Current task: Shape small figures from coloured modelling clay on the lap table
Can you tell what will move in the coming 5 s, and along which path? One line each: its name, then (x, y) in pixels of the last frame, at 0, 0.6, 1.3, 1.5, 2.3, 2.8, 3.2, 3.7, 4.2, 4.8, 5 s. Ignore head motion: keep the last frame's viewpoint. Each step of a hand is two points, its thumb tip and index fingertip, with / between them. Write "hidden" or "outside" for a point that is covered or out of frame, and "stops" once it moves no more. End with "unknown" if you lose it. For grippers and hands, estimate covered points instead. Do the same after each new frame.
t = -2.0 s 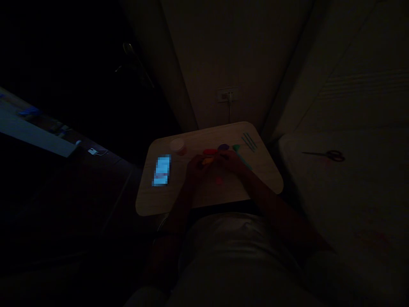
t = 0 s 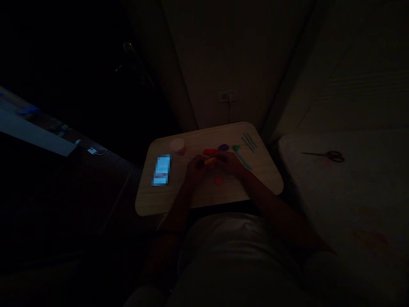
right hand: (212, 162)/(209, 158) (213, 165)/(213, 163) (214, 161)/(211, 159) (213, 161)/(212, 161) (211, 164)/(217, 162) (211, 163)/(218, 162) (211, 163)/(214, 162) (212, 160)/(211, 158) stops

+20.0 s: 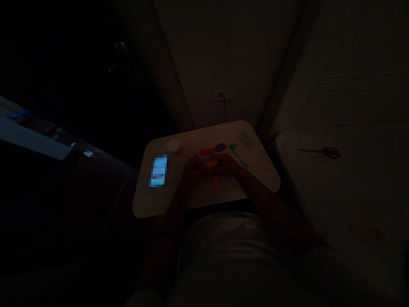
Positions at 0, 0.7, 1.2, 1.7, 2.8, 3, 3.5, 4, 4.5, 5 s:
left hand: (209, 165)/(202, 166) (209, 164)/(204, 162) (210, 163)/(204, 163) (212, 168)/(209, 160) (211, 170)/(210, 165) (212, 168)/(211, 162) stops
right hand: (209, 170)/(206, 164) (209, 168)/(205, 163) (207, 172)/(206, 164) (210, 164)/(207, 162) (207, 168)/(207, 165) (208, 165)/(207, 165) (210, 161)/(205, 160) (210, 161)/(207, 160) (211, 161)/(211, 159) (206, 166)/(210, 163)

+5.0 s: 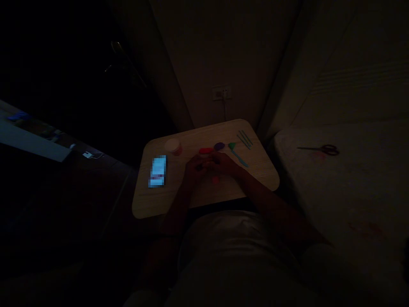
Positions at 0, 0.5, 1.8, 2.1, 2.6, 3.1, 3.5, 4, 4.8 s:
left hand: (210, 165)/(211, 159) (211, 167)/(210, 156) (209, 165)/(208, 160) (207, 163)/(205, 161) (203, 160)/(201, 159) (206, 161)/(207, 160) (207, 163)/(205, 161) (207, 161)/(207, 158) (206, 160)/(203, 161)

